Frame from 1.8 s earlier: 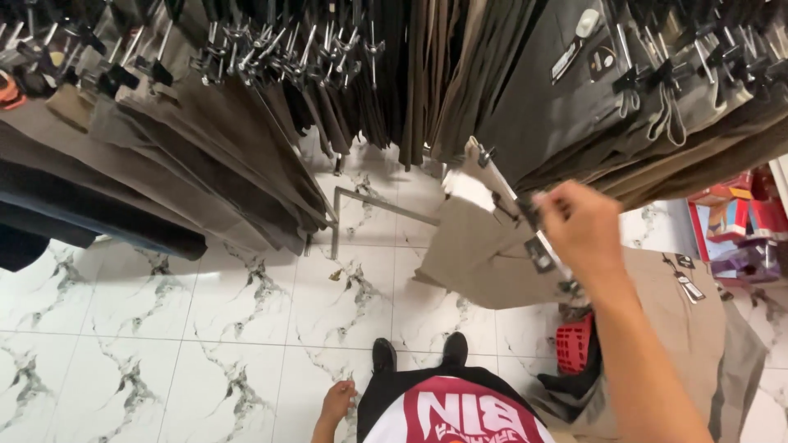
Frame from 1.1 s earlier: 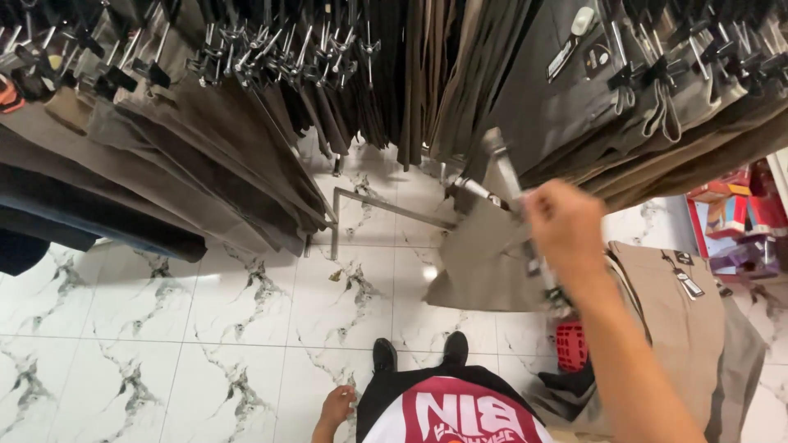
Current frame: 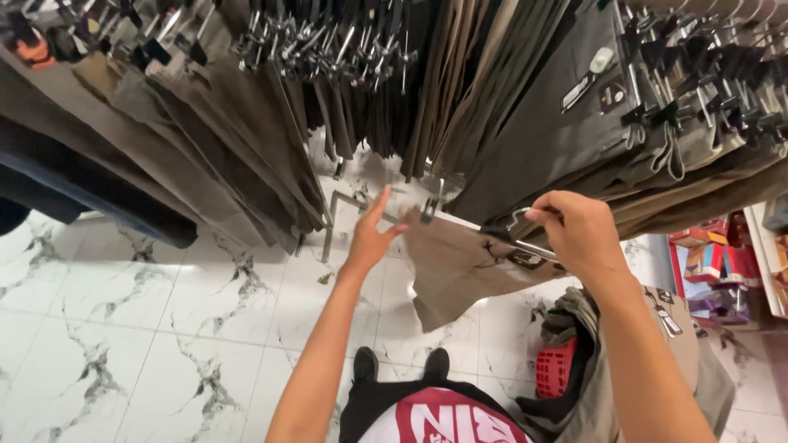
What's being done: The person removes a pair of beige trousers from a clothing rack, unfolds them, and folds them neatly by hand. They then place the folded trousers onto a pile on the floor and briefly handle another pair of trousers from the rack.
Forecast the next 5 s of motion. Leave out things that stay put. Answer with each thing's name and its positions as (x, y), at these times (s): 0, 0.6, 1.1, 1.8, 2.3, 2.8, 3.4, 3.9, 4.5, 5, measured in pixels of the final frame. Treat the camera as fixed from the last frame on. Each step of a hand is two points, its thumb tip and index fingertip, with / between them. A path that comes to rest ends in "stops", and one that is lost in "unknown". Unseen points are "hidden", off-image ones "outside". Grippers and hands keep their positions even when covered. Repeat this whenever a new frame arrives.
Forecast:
beige trousers on a clip hanger: (465, 262) (472, 243) (436, 205) (492, 85) (501, 76) (488, 131) (497, 137) (505, 155) (488, 170) (476, 185)
left hand: (404, 230)/(388, 191) (424, 279)/(420, 272) (385, 312)/(382, 287) (352, 339)/(347, 339) (360, 306)/(359, 309) (477, 219)/(479, 214) (480, 180)/(474, 175) (477, 177)/(474, 165) (444, 216)/(449, 201) (445, 225)/(438, 227)
right hand: (532, 212)/(536, 214) (507, 205)/(515, 207) (509, 122)/(508, 112) outside (606, 23)/(606, 19) (507, 182)/(500, 184) (527, 175)/(521, 163) (538, 181)/(528, 173) (507, 221)/(509, 206) (508, 245)/(506, 237)

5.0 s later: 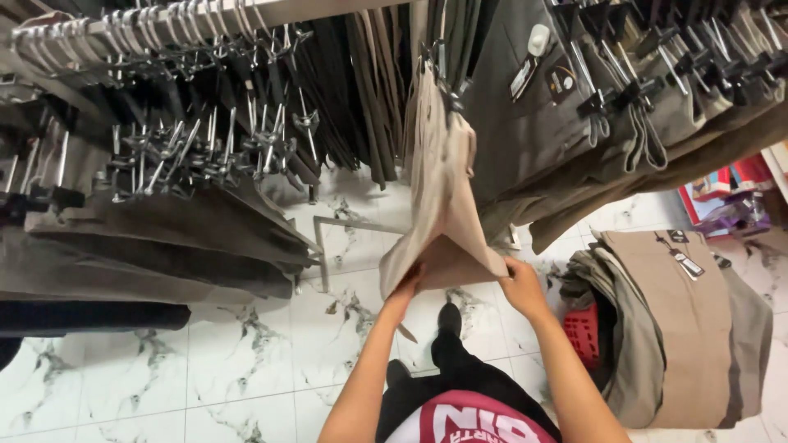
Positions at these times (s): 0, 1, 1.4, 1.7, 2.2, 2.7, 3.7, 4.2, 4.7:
beige trousers on a clip hanger: (443, 209) (404, 257) (416, 252) (410, 257) (419, 245) (420, 256) (421, 254) (413, 271) (425, 279)
left hand: (424, 260)/(419, 258) (392, 319)/(401, 318) (394, 320)/(406, 328) (409, 315)/(416, 315) (400, 318)/(407, 318) (396, 320)/(408, 319) (399, 351)/(405, 352) (383, 354)/(395, 357) (378, 356)/(389, 364)
right hand: (495, 270)/(490, 261) (485, 338)/(489, 353) (520, 307)/(509, 317) (499, 318)/(499, 345) (504, 335)/(500, 354) (496, 342)/(494, 345) (479, 352)/(477, 366) (464, 378)/(466, 375) (504, 352)/(502, 369)

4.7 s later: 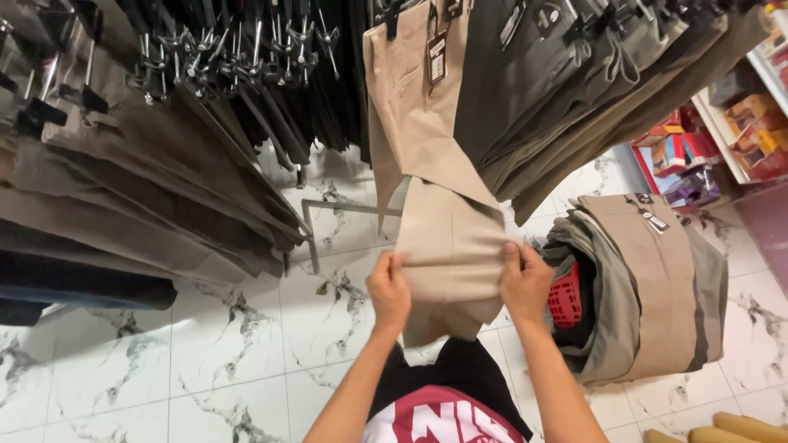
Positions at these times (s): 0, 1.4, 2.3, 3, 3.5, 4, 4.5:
beige trousers on a clip hanger: (438, 178) (445, 172) (434, 177) (424, 192) (425, 191) (429, 184) (445, 181)
left hand: (396, 254)/(405, 264) (423, 267)/(429, 273) (410, 266)/(420, 279) (407, 287)/(408, 284) (405, 260)/(415, 263) (411, 257)/(417, 269) (406, 274)/(416, 281)
right hand: (510, 244)/(508, 264) (497, 272)/(493, 277) (484, 267)/(491, 293) (481, 283)/(478, 300) (508, 253)/(496, 265) (481, 272)/(481, 297) (501, 273)/(489, 280)

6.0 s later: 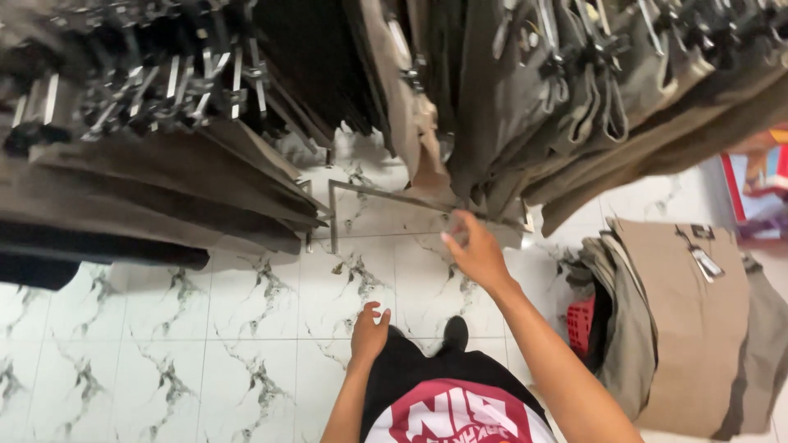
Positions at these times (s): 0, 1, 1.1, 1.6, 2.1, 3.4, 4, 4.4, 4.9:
beige trousers on a clip hanger: (412, 123) (380, 106) (392, 106) (394, 132) (414, 110) (409, 124) (405, 129) (408, 124) (415, 154)
left hand: (387, 310)/(377, 307) (322, 284)/(323, 284) (320, 239)/(319, 235) (365, 128)/(346, 100) (410, 167)/(406, 135) (410, 177)/(411, 169) (388, 189)/(390, 185) (400, 203)/(404, 200) (356, 165)/(357, 163)
right hand: (444, 241)/(454, 217) (406, 135)/(409, 124) (414, 134)/(433, 119) (429, 147)/(439, 136) (434, 158)/(440, 157) (442, 180)/(439, 168) (439, 188)/(438, 174) (399, 185)/(425, 182) (445, 194)/(435, 200)

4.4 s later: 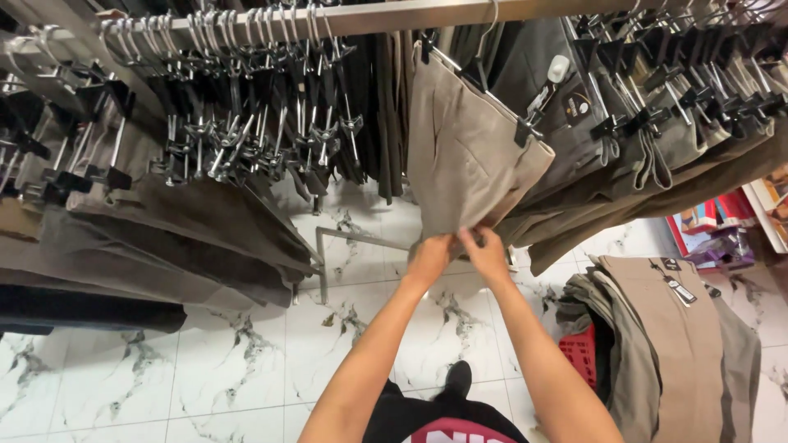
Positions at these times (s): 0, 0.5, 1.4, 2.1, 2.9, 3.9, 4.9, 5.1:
beige trousers on a clip hanger: (463, 172) (466, 199) (466, 203) (463, 212) (456, 197) (452, 206) (450, 212) (445, 212)
left hand: (452, 246)/(453, 243) (406, 210)/(398, 208) (393, 239)/(401, 245) (395, 248)/(404, 252) (403, 263)/(405, 258) (411, 295)/(412, 295) (396, 280)/(403, 283) (399, 272)/(401, 272)
right hand: (459, 228)/(474, 225) (495, 236)/(484, 242) (510, 251)/(505, 250) (515, 256)/(509, 268) (489, 278)/(489, 276) (487, 294)/(487, 297) (505, 279)/(500, 286) (496, 290)/(493, 299)

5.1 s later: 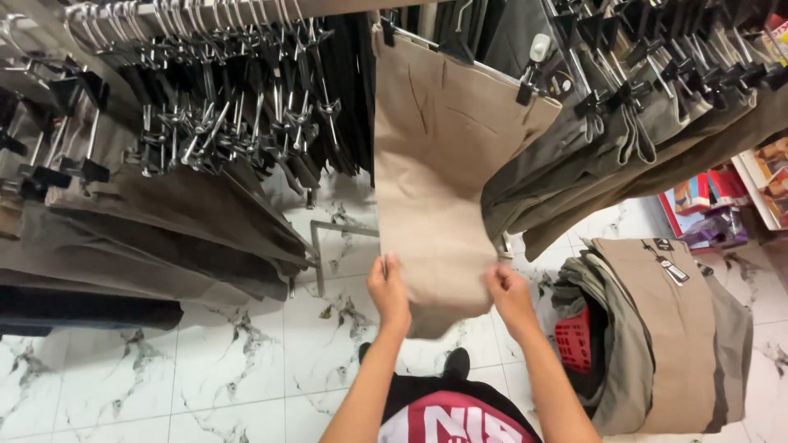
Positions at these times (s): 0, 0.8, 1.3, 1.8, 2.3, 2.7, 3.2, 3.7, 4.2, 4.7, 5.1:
beige trousers on a clip hanger: (433, 197) (433, 199) (428, 198) (435, 201) (441, 205) (430, 204) (434, 213) (426, 202) (432, 196) (427, 205) (417, 207)
left hand: (390, 259)/(392, 259) (390, 263)/(397, 265) (413, 283)/(400, 307) (413, 261)/(424, 269) (410, 263)/(410, 282) (412, 268)/(420, 271) (400, 256)/(405, 270) (406, 265)/(413, 274) (403, 270)/(407, 290) (387, 271)/(398, 282) (407, 276)/(397, 304)
right hand: (486, 273)/(483, 282) (496, 264)/(493, 276) (494, 274)/(496, 291) (494, 283)/(497, 298) (513, 260)/(526, 282) (509, 266)/(505, 280) (499, 270)/(499, 280) (503, 264)/(495, 271) (489, 275)/(482, 281) (501, 269)/(487, 271) (487, 274)/(492, 295)

